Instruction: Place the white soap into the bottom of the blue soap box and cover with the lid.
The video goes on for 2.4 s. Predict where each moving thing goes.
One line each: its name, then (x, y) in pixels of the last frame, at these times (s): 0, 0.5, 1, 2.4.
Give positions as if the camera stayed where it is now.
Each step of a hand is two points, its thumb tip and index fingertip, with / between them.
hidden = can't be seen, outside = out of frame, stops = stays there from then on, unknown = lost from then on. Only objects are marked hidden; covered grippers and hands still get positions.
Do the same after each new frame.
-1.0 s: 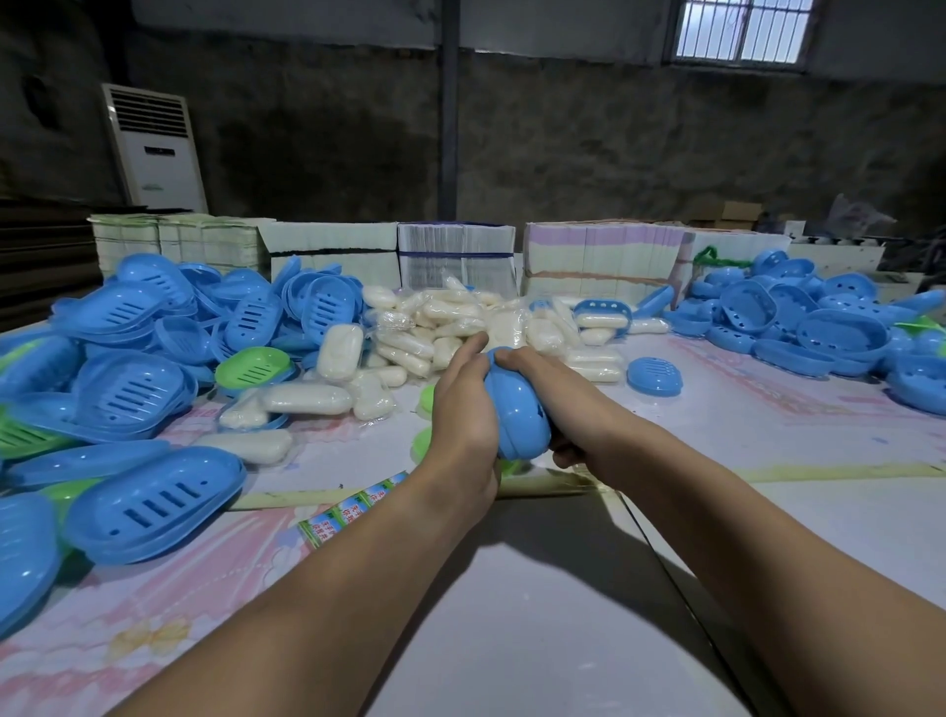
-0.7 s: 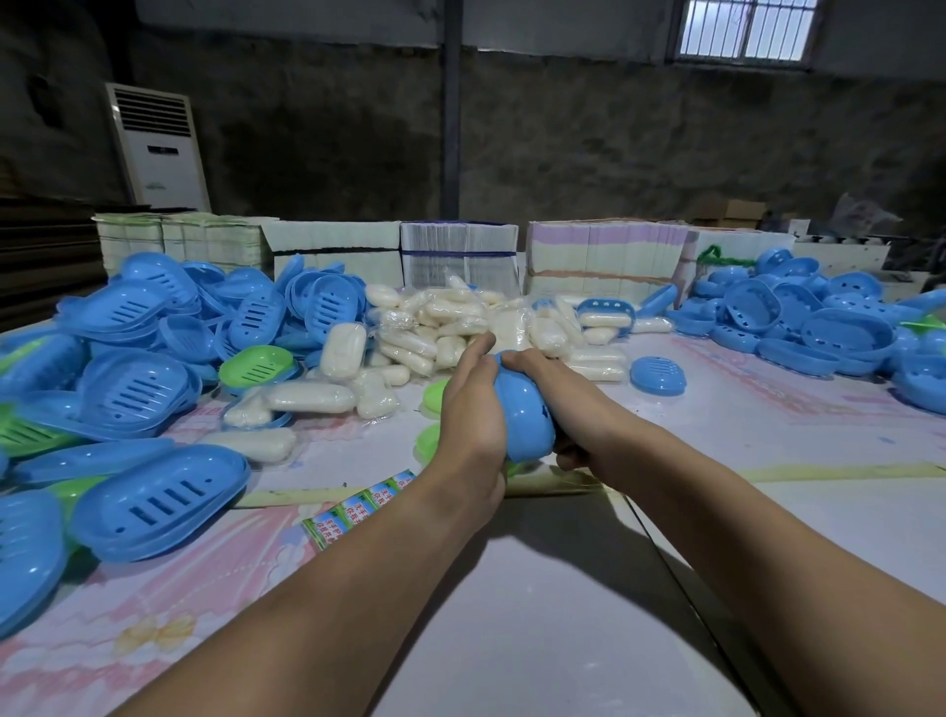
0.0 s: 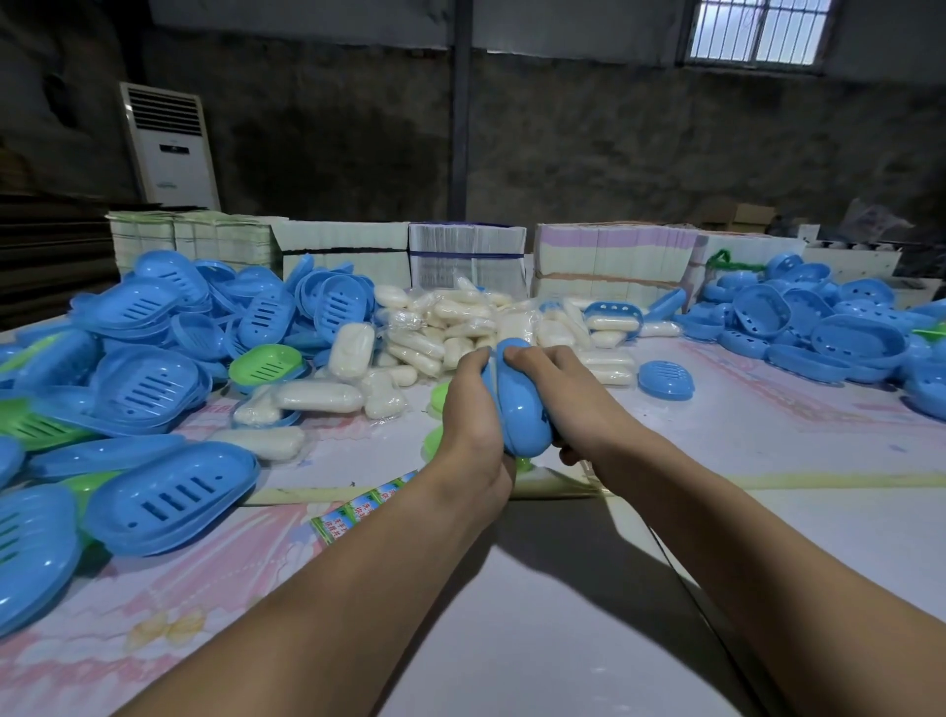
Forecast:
left hand: (490, 351)/(527, 369) (491, 340)/(496, 324) (484, 327)/(512, 322) unknown
right hand: (510, 347)/(515, 366) (517, 338)/(520, 345) (511, 342)/(518, 353) unknown

